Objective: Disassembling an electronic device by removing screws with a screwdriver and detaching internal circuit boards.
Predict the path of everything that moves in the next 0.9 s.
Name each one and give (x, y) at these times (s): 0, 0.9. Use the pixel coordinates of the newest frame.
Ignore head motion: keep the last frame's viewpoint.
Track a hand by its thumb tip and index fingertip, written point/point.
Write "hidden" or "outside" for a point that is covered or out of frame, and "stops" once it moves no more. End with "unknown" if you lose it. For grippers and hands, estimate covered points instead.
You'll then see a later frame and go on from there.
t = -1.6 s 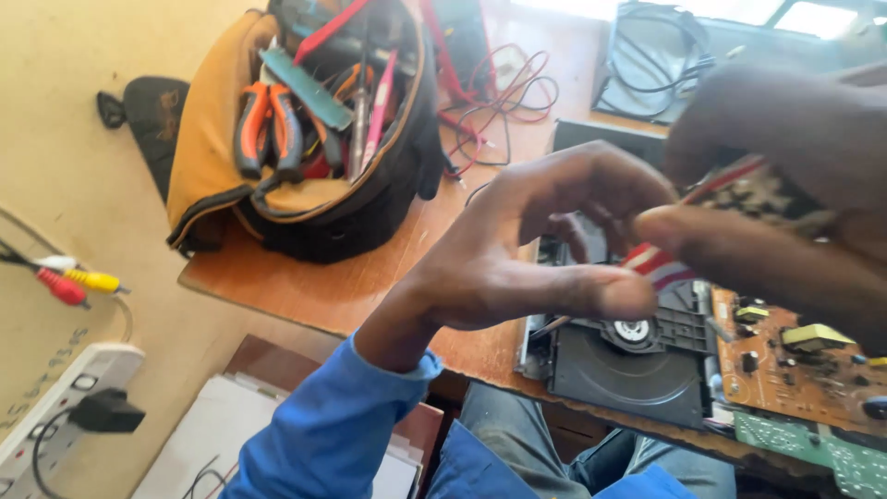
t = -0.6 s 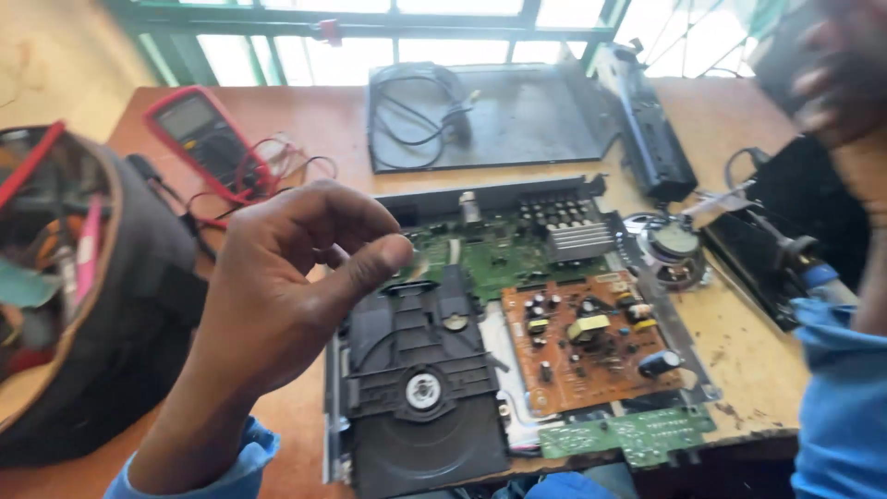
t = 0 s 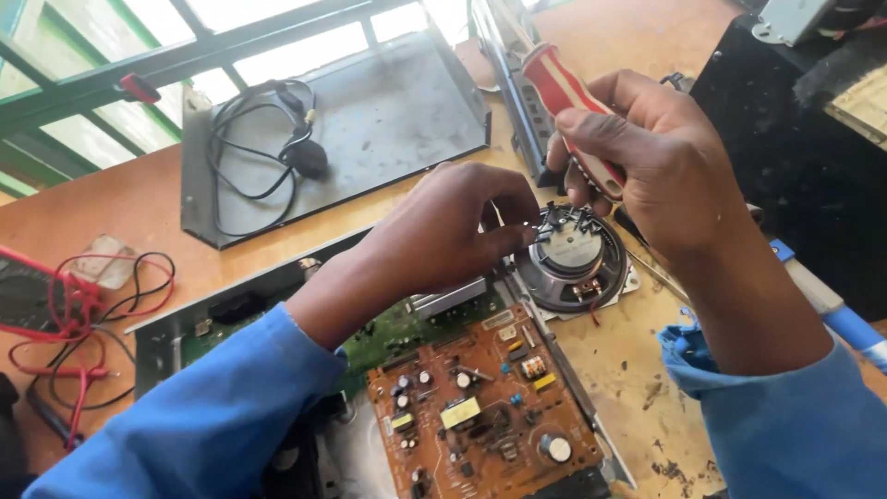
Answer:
screwdriver with stars-and-stripes handle: (546, 69) (575, 85)
left hand: (533, 236)/(533, 227) (527, 264)/(551, 214)
right hand: (565, 113)/(561, 125) (579, 137)/(592, 122)

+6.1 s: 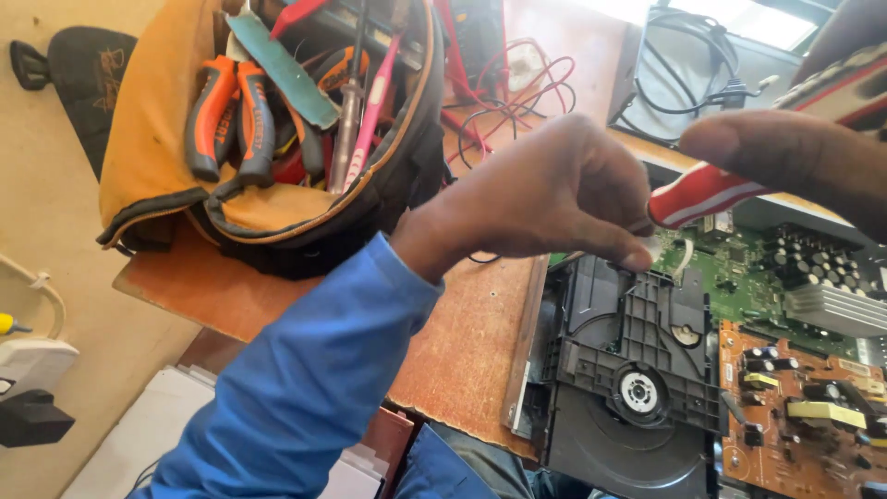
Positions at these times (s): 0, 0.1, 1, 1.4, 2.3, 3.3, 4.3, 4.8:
screwdriver with stars-and-stripes handle: (682, 201) (671, 194) (638, 200) (692, 197) outside outside outside outside
open DVD player chassis with circuit boards: (721, 340) (721, 340) (721, 340) (721, 340) (721, 340) (716, 356) (611, 320) (660, 330)
left hand: (644, 276)/(642, 251) (653, 257)/(643, 248) (628, 252)/(643, 236) (639, 248)/(633, 239) (620, 450)/(558, 288) outside/(582, 322) (454, 376)/(463, 299) (519, 394)/(514, 314)
right hand: (745, 143)/(665, 32) (766, 196)/(737, 78) (679, 171)/(652, 140) (685, 124)/(741, 162) outside (885, 286)/outside outside outside

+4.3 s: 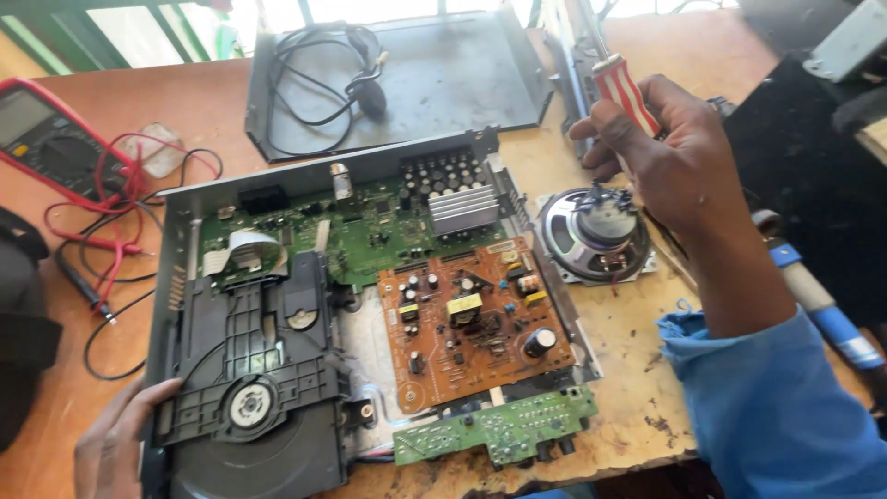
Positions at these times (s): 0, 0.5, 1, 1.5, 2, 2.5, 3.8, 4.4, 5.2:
screwdriver with stars-and-stripes handle: (613, 76) (621, 146) (592, 166) (544, 177) (534, 192) (530, 207) (534, 167) (527, 175) (483, 137)
left hand: (191, 461)/(179, 381) (195, 455)/(173, 382) outside/(171, 384) outside/(164, 378) (411, 465)/(401, 335) (390, 368)/(408, 346) (333, 415)/(289, 359) (312, 436)/(194, 381) (374, 458)/(213, 399)
right hand: (596, 105)/(589, 123) (586, 198)/(632, 173) (568, 232)/(610, 186) (511, 261)/(562, 185) (506, 262)/(557, 205) (507, 267)/(547, 224) (521, 192)/(544, 184) (516, 201)/(540, 182) (469, 166)/(496, 159)

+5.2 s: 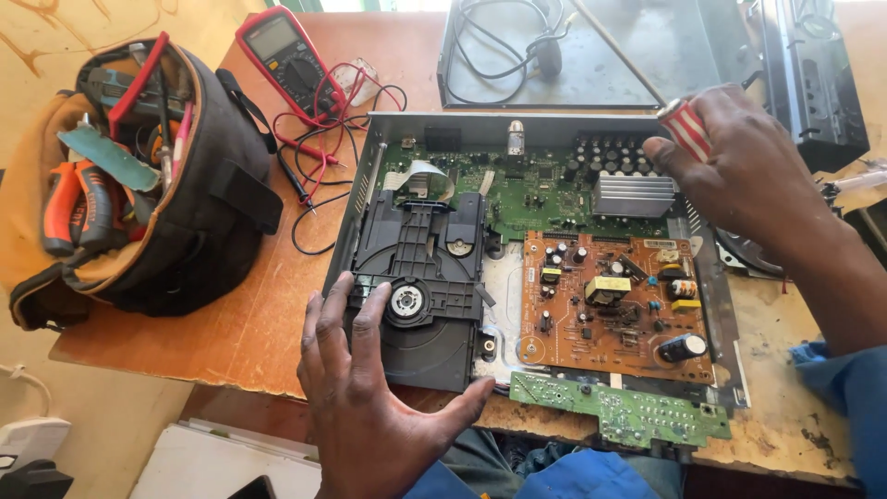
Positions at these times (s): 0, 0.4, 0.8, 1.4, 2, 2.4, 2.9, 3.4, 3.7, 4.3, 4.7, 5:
screwdriver with stars-and-stripes handle: (675, 116) (676, 108) (689, 116) (708, 120) (702, 195) (667, 190) (703, 208) (680, 122) (688, 124) (689, 99) (723, 88) (726, 107)
open DVD player chassis with circuit boards: (529, 256) (527, 253) (517, 246) (505, 229) (500, 267) (522, 263) (549, 251) (540, 197) (547, 201) (549, 189) (555, 186) (548, 188)
grey metal top cover: (593, 53) (593, 53) (593, 53) (593, 53) (593, 53) (593, 53) (593, 53) outside (540, 14) (551, 0) stops
left hand: (490, 380)/(387, 287) (479, 370)/(391, 292) (445, 342)/(372, 252) (414, 302)/(371, 200) (362, 328)/(362, 217) (367, 290)/(389, 179) (441, 124)/(468, 66) outside/(441, 10) (411, 16)/(400, 25) (437, 49)/(407, 61) (483, 90)/(436, 65) (537, 120)/(526, 89)
right hand: (649, 144)/(680, 142) (652, 138)/(667, 142) (665, 148)/(677, 151) (676, 145)/(700, 168) (655, 223)/(713, 250) (645, 231)/(652, 206) (692, 238)/(696, 229) (660, 142)/(683, 178) (672, 137)/(709, 172) (673, 118)/(692, 151) (676, 97)/(696, 138) (700, 125)/(713, 122)

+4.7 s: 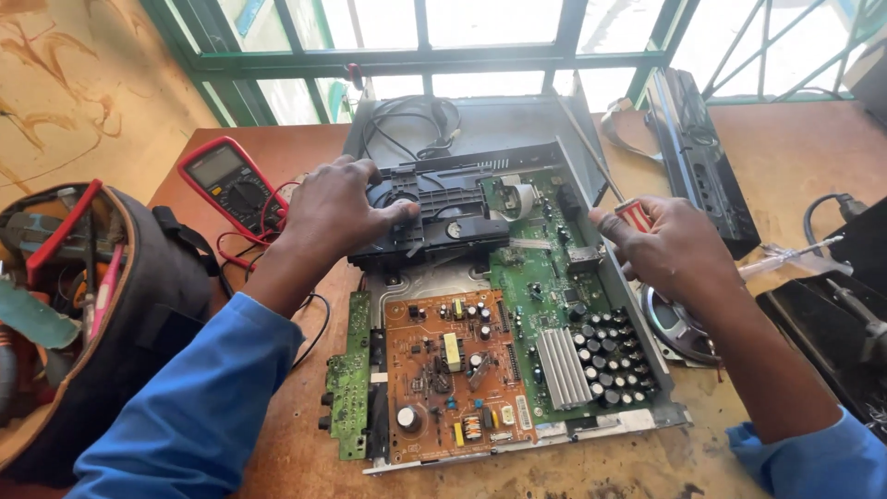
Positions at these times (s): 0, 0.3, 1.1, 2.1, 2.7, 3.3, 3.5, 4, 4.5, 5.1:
screwdriver with stars-and-stripes handle: (629, 211) (636, 224) (623, 286) stops
open DVD player chassis with circuit boards: (499, 291) (492, 295) (498, 309) (497, 299) (497, 299) (497, 299) (497, 299) (488, 292) (488, 282) (497, 274)
black front panel with green board and ribbon cable: (700, 159) (700, 159) (700, 159) (683, 38) (387, 236) (384, 247) (359, 240) (345, 235) (300, 305) (323, 304)
left hand: (421, 208)/(376, 184) (473, 237)/(460, 208) (521, 296)/(521, 266) (475, 218)/(481, 175) (325, 203)/(386, 228) (271, 220)/(372, 231) (249, 215)/(348, 226) (243, 241)/(343, 244) (245, 295)/(282, 298) (262, 298)/(298, 296)
right hand: (594, 212)/(618, 243) (618, 234)/(629, 226) (635, 223)/(658, 206) (724, 165)/(775, 137) (433, 476)/(444, 416) (432, 491)/(453, 431) (437, 464)/(476, 444) (434, 444)/(462, 426) (592, 272)/(619, 268) (606, 253)/(616, 263)

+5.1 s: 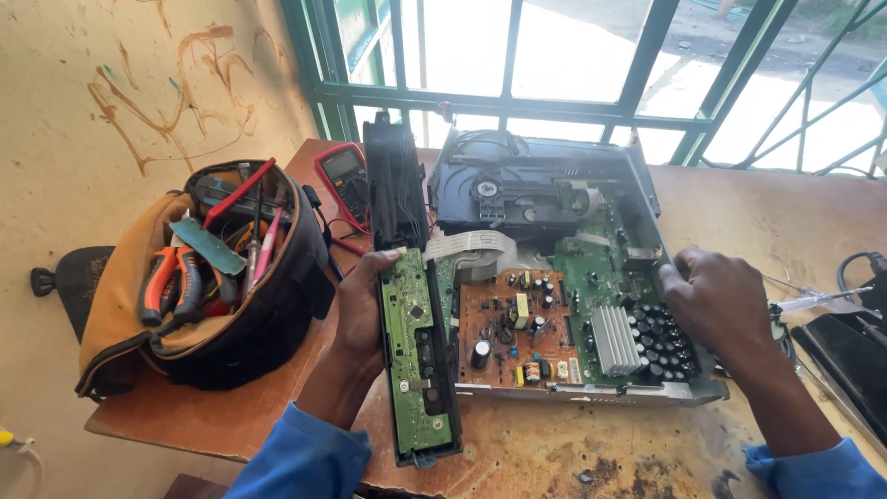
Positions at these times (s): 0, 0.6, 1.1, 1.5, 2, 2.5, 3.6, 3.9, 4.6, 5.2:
screwdriver with stars-and-stripes handle: (677, 290) (677, 290) (677, 290) (660, 275) (798, 180) (751, 220) (777, 277) (745, 276) (727, 286) (712, 304)
open DVD player chassis with circuit boards: (561, 277) (541, 199) stops
black front panel with green board and ribbon cable: (407, 284) (424, 176) (433, 178) (509, 304) (507, 349) (523, 339) stops
left hand: (395, 252)/(420, 256) (427, 146)/(442, 158) (432, 159)/(440, 169) (502, 283)/(520, 293) (531, 362)/(493, 375) (543, 352)/(539, 358) (629, 361)/(635, 351) (626, 365)/(633, 354) (620, 365)/(634, 357) (619, 366)/(632, 358)
right hand: (662, 267)/(668, 279) (633, 196)/(639, 206) (668, 197)/(673, 207) (650, 288)/(675, 291) (829, 169)/(809, 179) (793, 132)/(776, 137) (861, 212)/(733, 217) (831, 211)/(719, 218) (810, 281)/(717, 247) (761, 240)/(751, 232)

